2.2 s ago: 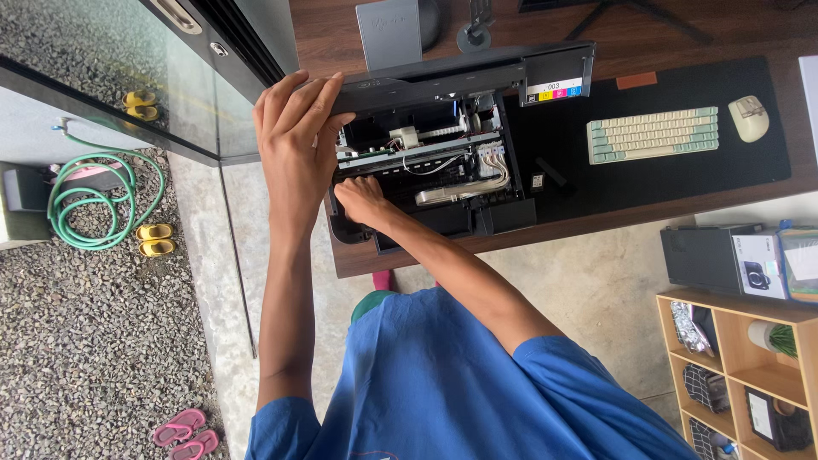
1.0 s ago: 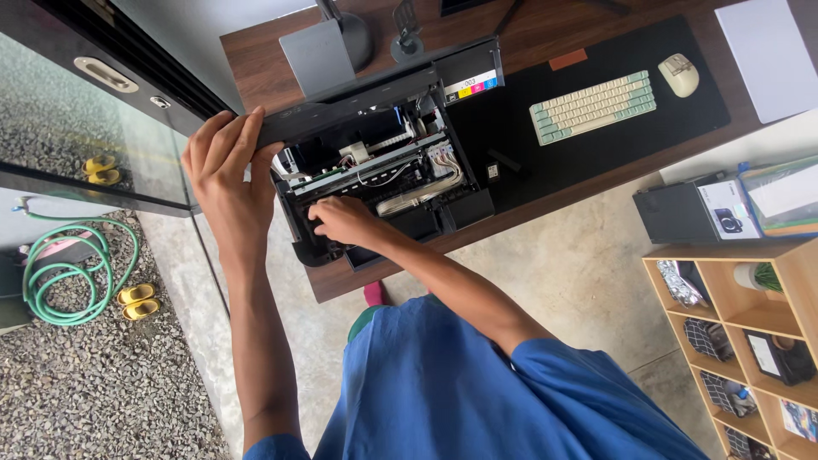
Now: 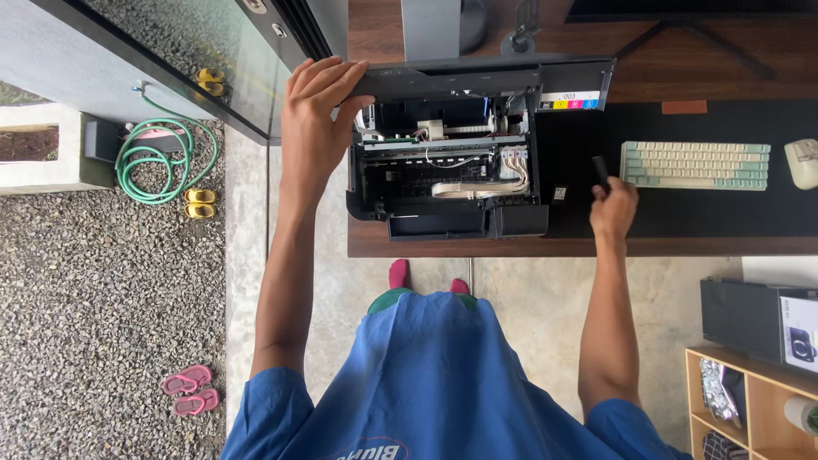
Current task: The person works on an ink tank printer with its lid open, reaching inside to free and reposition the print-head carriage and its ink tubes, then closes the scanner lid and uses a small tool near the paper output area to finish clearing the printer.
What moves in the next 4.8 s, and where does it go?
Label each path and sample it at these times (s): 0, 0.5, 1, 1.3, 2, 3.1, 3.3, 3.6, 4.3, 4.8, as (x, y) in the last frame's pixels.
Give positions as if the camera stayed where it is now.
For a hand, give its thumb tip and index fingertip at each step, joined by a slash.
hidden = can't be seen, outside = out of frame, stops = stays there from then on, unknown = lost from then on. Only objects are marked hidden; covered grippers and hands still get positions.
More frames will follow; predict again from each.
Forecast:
black printer scanner lid: (467, 77) (461, 79) (446, 71) stops
small black handheld tool: (602, 175) (444, 158) (414, 140) (390, 125) (382, 126) (384, 128) (384, 125) (383, 125) (385, 126) (434, 116)
left hand: (374, 95)/(364, 61) (366, 99)/(359, 65) (362, 96)/(355, 61) (362, 96)/(352, 60) (363, 91)/(354, 53) stops
right hand: (599, 183)/(610, 174) (441, 165)/(449, 151) (407, 147)/(410, 142) (379, 136)/(394, 130) (381, 140)/(385, 120) (380, 142)/(381, 127) (378, 139)/(378, 117) (376, 139)/(375, 112) (382, 140)/(388, 116) (429, 127)/(442, 124)

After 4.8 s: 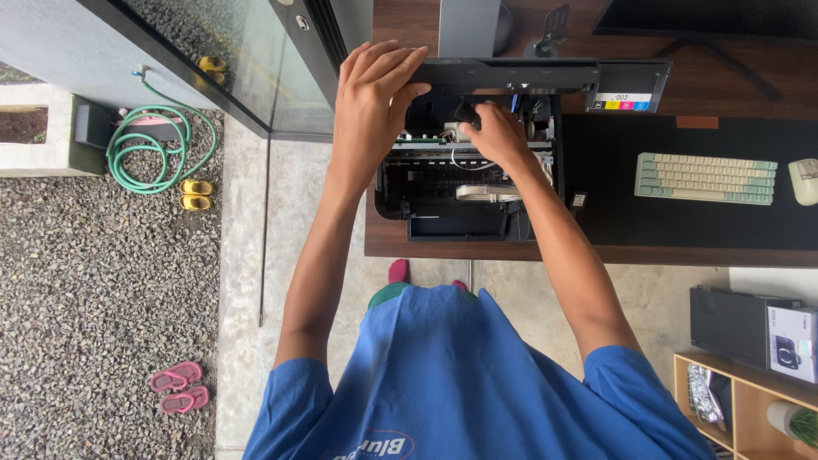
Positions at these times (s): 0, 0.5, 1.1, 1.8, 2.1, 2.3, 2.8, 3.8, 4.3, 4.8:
black printer scanner lid: (514, 74) (512, 77) (512, 74) (508, 70) (513, 71) (518, 73) (529, 77) (511, 84) (503, 78) (500, 62)
small black handheld tool: (469, 116) (449, 124) (435, 112) (434, 115) (434, 116) (431, 126) (422, 153) (590, 184) (610, 209) (610, 209)
left hand: (427, 81)/(423, 46) (427, 84)/(423, 49) (425, 91)/(421, 54) (422, 97)/(421, 61) (425, 98)/(423, 63) (430, 102)/(431, 66) (424, 96)/(430, 64) (417, 103)/(416, 73) (409, 103)/(412, 71) (408, 98)/(410, 64)
right hand: (463, 126)/(474, 125) (444, 121)/(439, 114) (425, 114)/(423, 106) (414, 113)/(418, 108) (417, 116)/(421, 109) (421, 112)/(425, 108) (432, 168)/(428, 159) (595, 174)/(599, 162) (529, 149)/(526, 146) (524, 150)/(529, 150)

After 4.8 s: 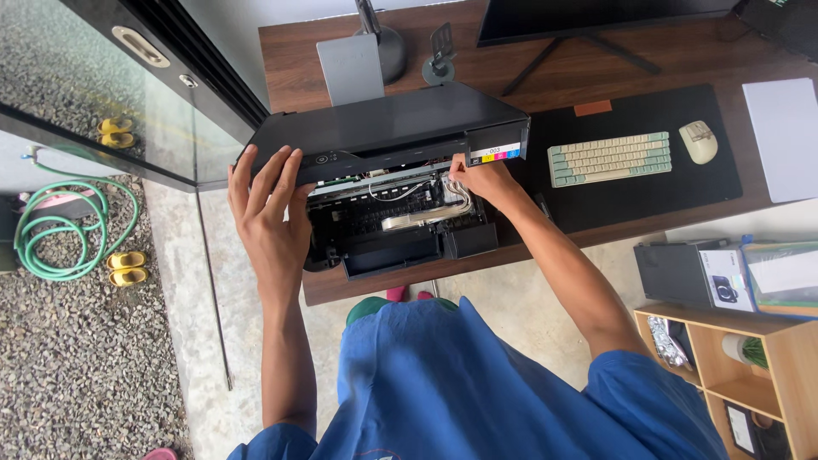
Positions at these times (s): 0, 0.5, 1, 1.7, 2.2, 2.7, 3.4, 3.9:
black printer scanner lid: (389, 128) (389, 122) (388, 116) (388, 116) (389, 116) (391, 109) stops
cyan ink damper: hidden hidden hidden hidden (464, 176) (483, 176) stops
left hand: (307, 182)/(299, 152) (310, 174)/(304, 143) (305, 169)/(298, 137) (304, 168)/(295, 135) (304, 167)/(297, 135) (306, 163)/(298, 130) stops
right hand: (450, 175)/(454, 174) (468, 181)/(465, 171) (462, 155)/(461, 150) (473, 174)/(470, 166) (464, 175)/(468, 174) (493, 184)/(497, 172) stops

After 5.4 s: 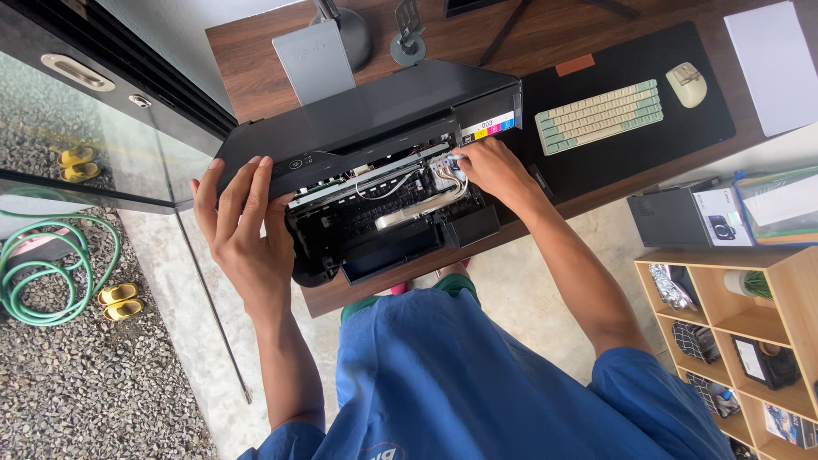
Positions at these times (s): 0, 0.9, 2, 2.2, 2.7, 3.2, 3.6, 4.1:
cyan ink damper: (455, 162) (453, 161) (457, 161) (458, 166) (468, 188) (479, 196) (487, 194) (494, 177)
right hand: (458, 160)/(453, 151) (456, 151)/(457, 149) (464, 162)/(466, 157) (462, 161)/(462, 156) (487, 193)/(484, 180) (501, 195)/(493, 190) (494, 179)/(484, 177) (479, 155)/(467, 147)

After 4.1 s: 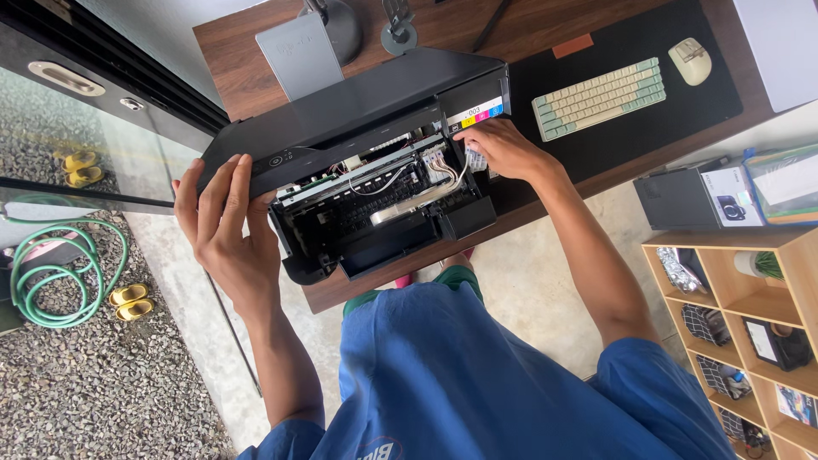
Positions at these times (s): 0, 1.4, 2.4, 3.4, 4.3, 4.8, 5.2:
magenta ink damper: (438, 158) (437, 161) (440, 159) (470, 153) hidden hidden hidden
right hand: (471, 147)/(460, 140) (437, 163)/(439, 153) (439, 164)/(442, 143) (478, 162)/(479, 157) (438, 165)/(436, 151) (436, 167)/(429, 155) (435, 168)/(437, 155)

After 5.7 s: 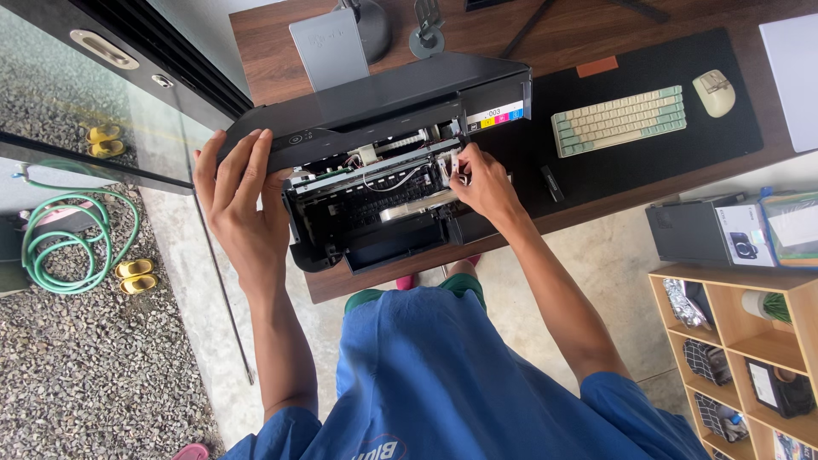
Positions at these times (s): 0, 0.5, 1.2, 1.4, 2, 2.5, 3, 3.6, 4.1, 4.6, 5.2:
yellow (orange-red) ink damper: (456, 166) (461, 159) (489, 165) (501, 176) stops
black ink damper: hidden hidden (444, 163) (444, 163) (443, 165) (443, 164) (442, 165) (446, 162) (450, 168) (481, 163) (489, 162)
right hand: (453, 174)/(463, 164) (463, 165)/(470, 148) (494, 180)/(492, 171) (503, 196)/(504, 187) (445, 166)/(438, 152) (446, 171)/(440, 155) (444, 172)/(441, 161) (452, 168)/(450, 155) (457, 164)/(458, 153) (495, 172)/(495, 164) (495, 180)/(499, 176)

